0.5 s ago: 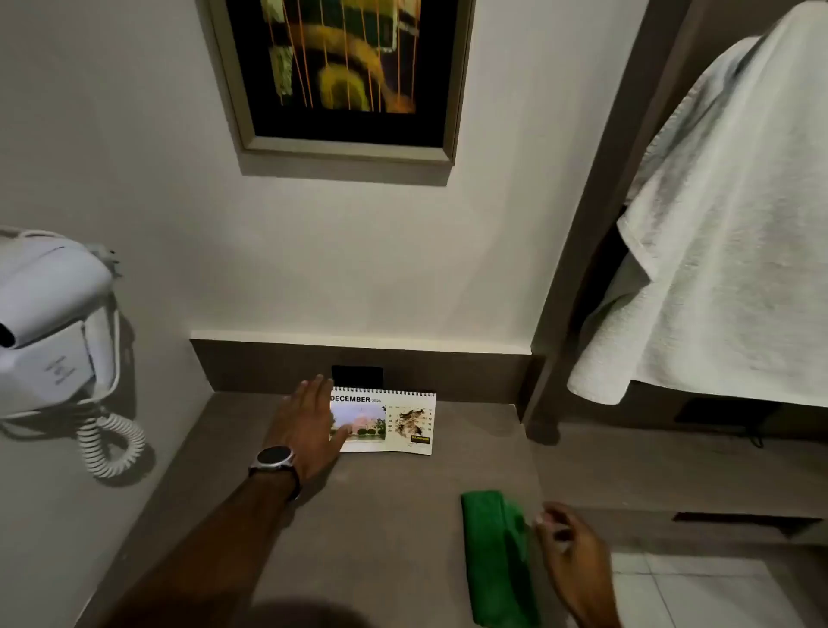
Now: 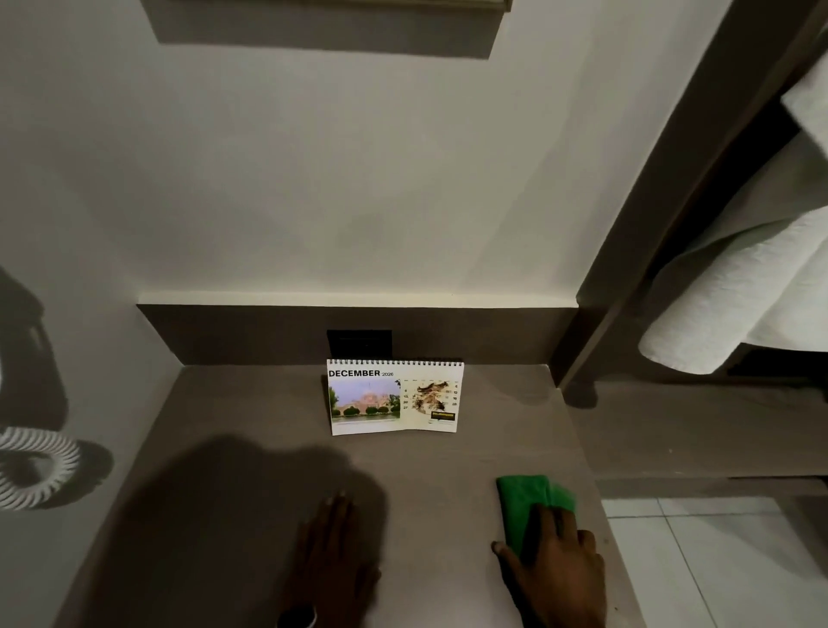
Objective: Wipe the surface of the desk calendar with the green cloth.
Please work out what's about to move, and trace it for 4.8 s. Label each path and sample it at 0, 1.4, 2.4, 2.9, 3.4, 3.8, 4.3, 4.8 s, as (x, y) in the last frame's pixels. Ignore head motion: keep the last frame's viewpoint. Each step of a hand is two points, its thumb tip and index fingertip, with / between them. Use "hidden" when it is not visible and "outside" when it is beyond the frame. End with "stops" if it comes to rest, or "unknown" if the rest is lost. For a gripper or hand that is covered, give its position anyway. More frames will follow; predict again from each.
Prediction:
spiral-bound desk calendar: (395, 396) (392, 391) (389, 378) stops
green cloth: (540, 537) (435, 417) (431, 427) (431, 419) (434, 413) (432, 425) (441, 418) (440, 415)
left hand: (381, 567)/(356, 508) (331, 375)/(342, 377) (328, 365)/(334, 355) (331, 371)/(322, 360) (331, 364)/(330, 353) (331, 366)/(342, 368) (333, 367)/(341, 363) (332, 369)/(341, 360)
right hand: (495, 543)/(536, 509) (429, 413)/(443, 385) (430, 408)/(433, 390) (437, 399)/(437, 382) (441, 391)/(440, 375) (435, 405)/(435, 390) (448, 398)/(449, 383) (447, 392)/(447, 378)

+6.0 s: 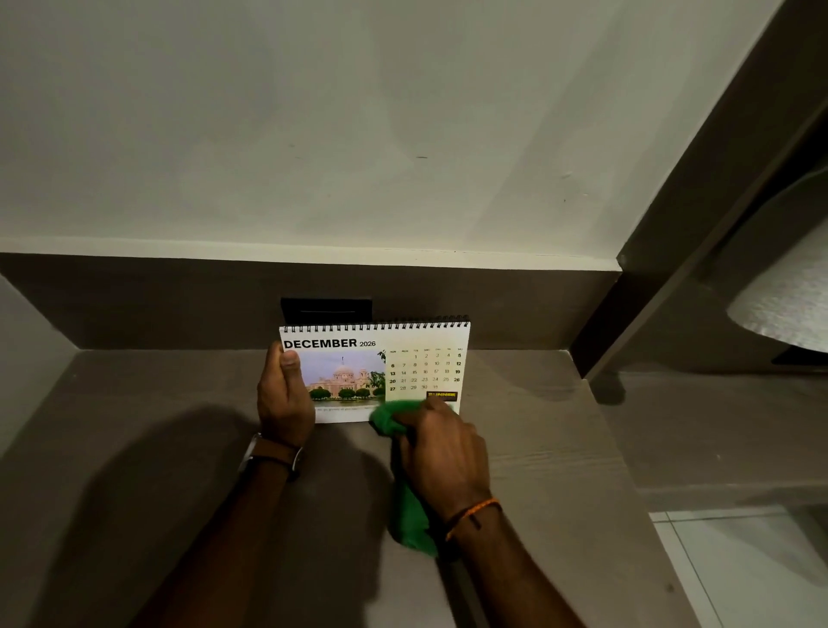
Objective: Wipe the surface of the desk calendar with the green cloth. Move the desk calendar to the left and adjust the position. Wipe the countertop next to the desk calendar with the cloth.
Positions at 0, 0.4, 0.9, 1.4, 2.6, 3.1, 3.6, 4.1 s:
spiral-bound desk calendar: (374, 372) (378, 379) (375, 392) (355, 394) (141, 409) (128, 415) stops
green cloth: (410, 466) (544, 540) (556, 548) stops
left hand: (288, 351)/(305, 347) (289, 352)/(301, 349) (282, 375)/(292, 364) (266, 399)/(255, 373) (43, 460)/(17, 437) (72, 463)/outside (281, 471)/(231, 410) (416, 538)/(378, 468)
right hand: (399, 428)/(393, 409) (519, 514)/(527, 486) (451, 397)/(457, 382) (432, 411)/(445, 403) (237, 405)/(249, 363) (231, 416)/(244, 365) (343, 427)/(369, 373) (567, 564)/(610, 536)

